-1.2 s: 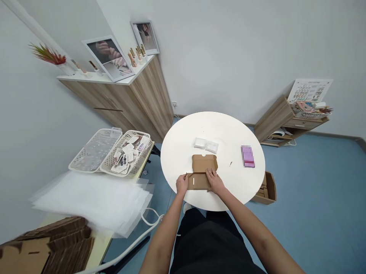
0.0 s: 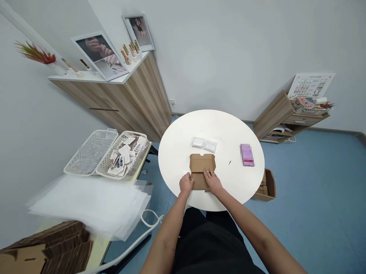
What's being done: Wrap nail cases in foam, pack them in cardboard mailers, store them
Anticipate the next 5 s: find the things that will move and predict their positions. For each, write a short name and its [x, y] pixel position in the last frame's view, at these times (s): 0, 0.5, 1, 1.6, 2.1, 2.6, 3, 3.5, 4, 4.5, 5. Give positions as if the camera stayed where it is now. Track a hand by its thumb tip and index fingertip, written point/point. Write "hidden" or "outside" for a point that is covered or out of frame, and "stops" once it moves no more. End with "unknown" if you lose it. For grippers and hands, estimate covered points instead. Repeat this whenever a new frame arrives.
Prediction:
brown cardboard mailer box: [202, 172] [188, 170] [184, 163] [182, 162] [182, 162] [187, 165] [188, 167] [189, 165] [188, 164] stops
white foam-wrapped nail case: [198, 142] [198, 142] [198, 142] [196, 145] [197, 142] [189, 173] [187, 177] [187, 177] [188, 173] stops
white foam-wrapped nail case: [210, 146] [210, 146] [210, 146] [210, 146] [210, 146] [210, 146] [210, 146] [210, 146] [208, 146] [206, 148] [194, 168]
left hand: [191, 179]/[192, 179] [194, 187]/[188, 172] [191, 176]/[180, 163] [189, 175]/[179, 163] [190, 174]/[178, 163] [188, 184]/[178, 173] [186, 184]/[179, 174] [186, 184]/[185, 176] [186, 182]/[185, 175] stops
right hand: [206, 192]/[202, 170] [198, 188]/[190, 170] [194, 157]/[192, 152] [196, 146]/[198, 141] [197, 143]/[198, 141] [190, 172]/[189, 168] [187, 173]/[186, 172] [191, 170]/[188, 170] [210, 146]/[211, 141] [207, 151]/[207, 145] [196, 168]/[192, 164]

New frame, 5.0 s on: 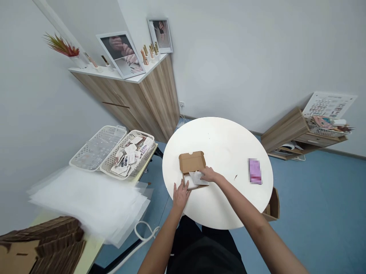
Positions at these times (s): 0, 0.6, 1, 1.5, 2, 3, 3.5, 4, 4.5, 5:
brown cardboard mailer box: [193, 170] [194, 170] [196, 172] [197, 170] [197, 171] [200, 184] [199, 185] [201, 183] [204, 184] [204, 178]
left hand: [189, 189]/[189, 181] [189, 189]/[190, 182] [197, 190]/[197, 179] [202, 189]/[198, 175] [185, 162]/[181, 159] [189, 195]/[191, 182] [190, 197]/[190, 185] [190, 193]/[191, 182] [193, 180]/[194, 179] [194, 175]/[193, 172]
right hand: [201, 178]/[197, 173] [198, 181]/[195, 176] [200, 185]/[197, 178] [210, 161]/[211, 163] [205, 157]/[205, 159] [215, 193]/[209, 180] [213, 195]/[211, 182] [215, 194]/[211, 182] [213, 179]/[213, 179] [216, 174]/[213, 170]

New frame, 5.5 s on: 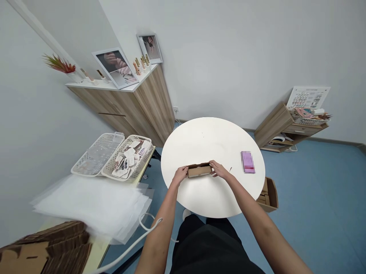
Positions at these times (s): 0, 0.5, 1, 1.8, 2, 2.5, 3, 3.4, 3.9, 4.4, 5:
brown cardboard mailer box: [200, 170] [200, 171] [200, 172] [200, 172] [200, 173] [200, 175] [199, 174] [198, 174] [240, 183] [300, 220] [282, 198]
left hand: [190, 166]/[190, 168] [189, 166]/[190, 166] [190, 167]/[190, 167] [190, 169]/[190, 168] [190, 169]/[190, 168] [190, 178]/[191, 169] [191, 178]/[192, 170] [191, 177]/[192, 170] [234, 179]/[228, 175] [296, 216]/[281, 205] [279, 193]/[270, 188]
right hand: [210, 163]/[207, 163] [210, 163]/[208, 164] [209, 164]/[207, 164] [210, 166]/[210, 171] [210, 166]/[212, 171] [211, 174]/[207, 165] [207, 177]/[206, 166] [207, 176]/[204, 170] [253, 196]/[249, 187] [321, 239]/[318, 227] [294, 205]/[293, 207]

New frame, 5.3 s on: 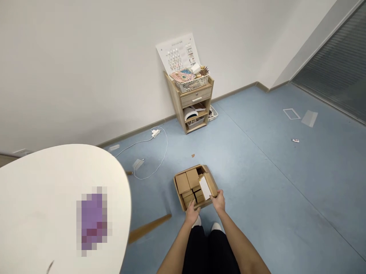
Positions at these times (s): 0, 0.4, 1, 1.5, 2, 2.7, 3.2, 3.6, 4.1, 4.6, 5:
brown cardboard mailer box: [208, 186] [202, 174] [202, 177] [202, 177] hidden hidden hidden hidden hidden hidden hidden
left hand: [201, 207]/[197, 198] [199, 194]/[198, 184] [197, 199]/[197, 191] outside/[161, 255] outside unknown
right hand: [211, 195]/[215, 191] [205, 181]/[207, 175] [208, 186]/[206, 185] [209, 225]/[209, 227] outside unknown

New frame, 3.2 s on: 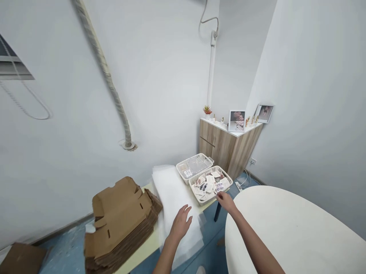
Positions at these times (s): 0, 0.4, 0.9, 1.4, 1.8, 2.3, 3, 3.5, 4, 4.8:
clear plastic hinged case: [210, 161] [210, 161] [206, 162] [207, 162] [227, 189] [293, 248] [300, 266] [279, 260] [275, 258] [274, 255]
left hand: [190, 217]/[191, 208] [192, 185]/[192, 177] [193, 179]/[193, 171] [197, 171]/[197, 167] [225, 181]/[232, 187] [297, 245]/[299, 250] [298, 251]/[296, 253] [265, 245]/[263, 240] [247, 230]/[251, 226] [205, 205]/[203, 192]
right hand: [218, 197]/[217, 197] [211, 168]/[213, 165] [206, 165]/[209, 157] [206, 166]/[210, 156] [227, 198]/[230, 179] [297, 255]/[295, 238] outside/[310, 259] [301, 273]/[298, 273] [288, 259]/[288, 256] [205, 189]/[206, 180]

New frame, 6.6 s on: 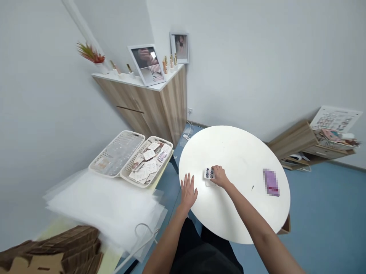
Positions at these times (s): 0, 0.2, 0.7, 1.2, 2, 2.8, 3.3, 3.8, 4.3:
clear plastic hinged case: [209, 182] [209, 182] [209, 182] [209, 182] [227, 178] [225, 180] [228, 166] [229, 170] [229, 170]
card of dark press-on nails: [209, 174] [212, 180] [213, 177] [213, 175] [223, 180] [225, 180] [228, 166] [229, 170] [229, 170]
left hand: [194, 188]/[194, 175] [203, 193]/[204, 180] [207, 193]/[211, 181] [209, 190]/[211, 178] [221, 199]/[222, 184] [216, 194]/[222, 184] [209, 188]/[212, 183] [147, 221]/[148, 213] [135, 226]/[130, 216]
right hand: [212, 178]/[211, 169] [215, 185]/[212, 176] [214, 185]/[213, 173] [214, 182]/[214, 173] [237, 180]/[235, 175] [225, 195]/[222, 185] [231, 179]/[227, 170] [177, 194]/[172, 190] [143, 217]/[136, 213]

